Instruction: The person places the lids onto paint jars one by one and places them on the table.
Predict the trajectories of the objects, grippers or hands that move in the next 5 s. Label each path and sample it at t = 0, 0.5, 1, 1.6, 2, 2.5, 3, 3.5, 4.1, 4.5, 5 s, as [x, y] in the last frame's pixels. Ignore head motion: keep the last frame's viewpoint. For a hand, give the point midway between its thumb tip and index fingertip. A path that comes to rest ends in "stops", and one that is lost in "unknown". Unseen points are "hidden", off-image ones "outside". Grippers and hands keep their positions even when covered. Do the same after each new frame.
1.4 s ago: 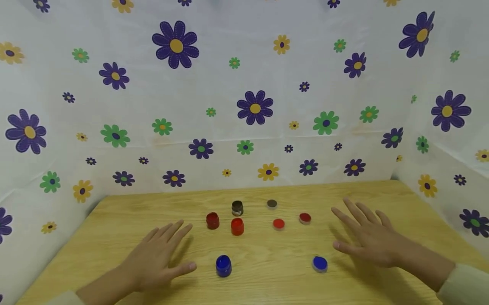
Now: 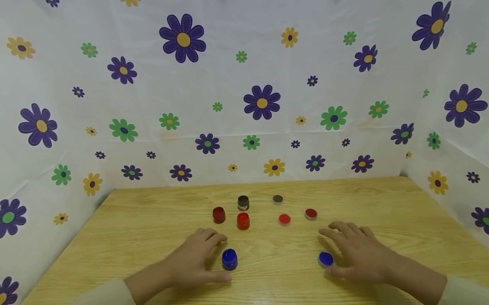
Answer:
blue paint jar: [230, 259] [230, 259] [229, 259] [231, 259] [240, 264] [256, 273] [264, 269] [265, 266] [267, 245] [266, 239] [264, 238]
blue jar lid: [326, 259] [326, 259] [325, 259] [313, 258] [305, 260] [290, 265] [273, 259] [277, 247] [281, 233] [280, 232] [284, 228]
left hand: [224, 250] [226, 254] [226, 256] [226, 256] [234, 261] [249, 270] [258, 265] [257, 263] [257, 245] [259, 242] [255, 238]
right hand: [307, 244] [304, 253] [308, 257] [296, 255] [290, 256] [275, 260] [260, 254] [268, 242] [268, 231] [266, 229] [270, 226]

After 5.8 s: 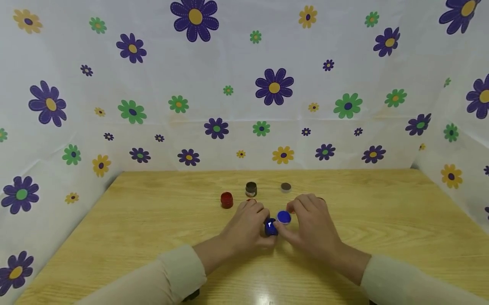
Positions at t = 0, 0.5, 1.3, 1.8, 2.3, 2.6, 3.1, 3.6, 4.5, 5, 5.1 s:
blue jar lid: [284, 218] [278, 223] [277, 225] stops
right hand: [272, 215] [267, 222] [266, 222] [267, 222] [266, 225] [267, 226] [267, 226] [266, 221] [268, 224] stops

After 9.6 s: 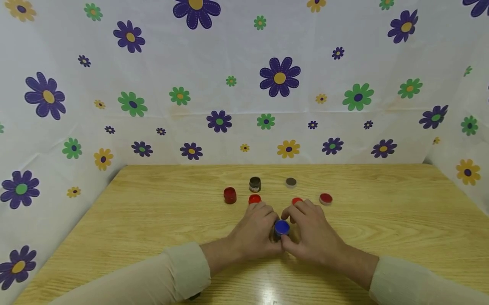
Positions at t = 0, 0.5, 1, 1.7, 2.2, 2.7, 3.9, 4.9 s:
blue paint jar: [280, 233] [281, 234] [282, 236] [282, 235] [282, 237] [282, 239] [242, 230] [191, 227]
blue jar lid: [282, 227] [283, 229] [284, 231] [283, 230] [283, 232] [283, 235] [241, 224] [189, 222]
left hand: [271, 231] [272, 231] [271, 234] [273, 233] [273, 234] [273, 239] [235, 227] [195, 221]
right hand: [273, 223] [274, 226] [274, 230] [272, 228] [273, 229] [273, 233] [286, 224] [316, 219]

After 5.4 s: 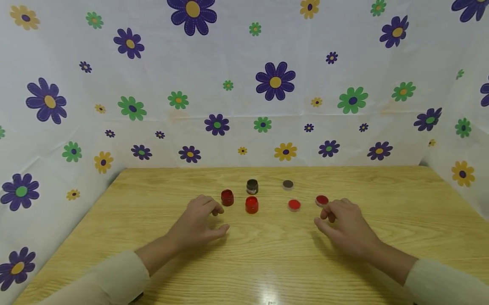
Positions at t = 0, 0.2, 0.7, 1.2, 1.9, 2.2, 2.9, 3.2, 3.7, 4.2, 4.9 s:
bright red paint jar: [252, 204] [252, 204] [252, 204] [252, 204] [259, 205] [258, 208] [252, 219] [251, 232] [271, 251] [279, 251] [279, 249]
bright red jar lid: [294, 205] [294, 205] [294, 205] [294, 205] [293, 205] [291, 205] [294, 223] [304, 236] [304, 245] [304, 244] [298, 244]
left hand: [219, 216] [230, 214] [237, 210] [239, 212] [248, 208] [247, 210] [242, 220] [242, 231] [262, 250] [268, 249] [267, 245]
right hand: [307, 216] [303, 216] [296, 210] [290, 204] [284, 204] [282, 204] [284, 220] [290, 233] [291, 242] [292, 240] [287, 239]

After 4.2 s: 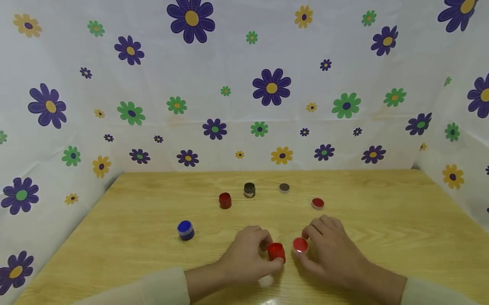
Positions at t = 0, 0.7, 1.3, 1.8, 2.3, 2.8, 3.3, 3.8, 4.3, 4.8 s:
bright red jar lid: [300, 246] [295, 245] [287, 250] [284, 254] [285, 255] [286, 258] stops
left hand: [266, 250] [265, 247] [270, 249] [270, 250] [270, 251] [274, 256] stops
right hand: [289, 241] [284, 241] [277, 245] [274, 248] [275, 250] [276, 255] stops

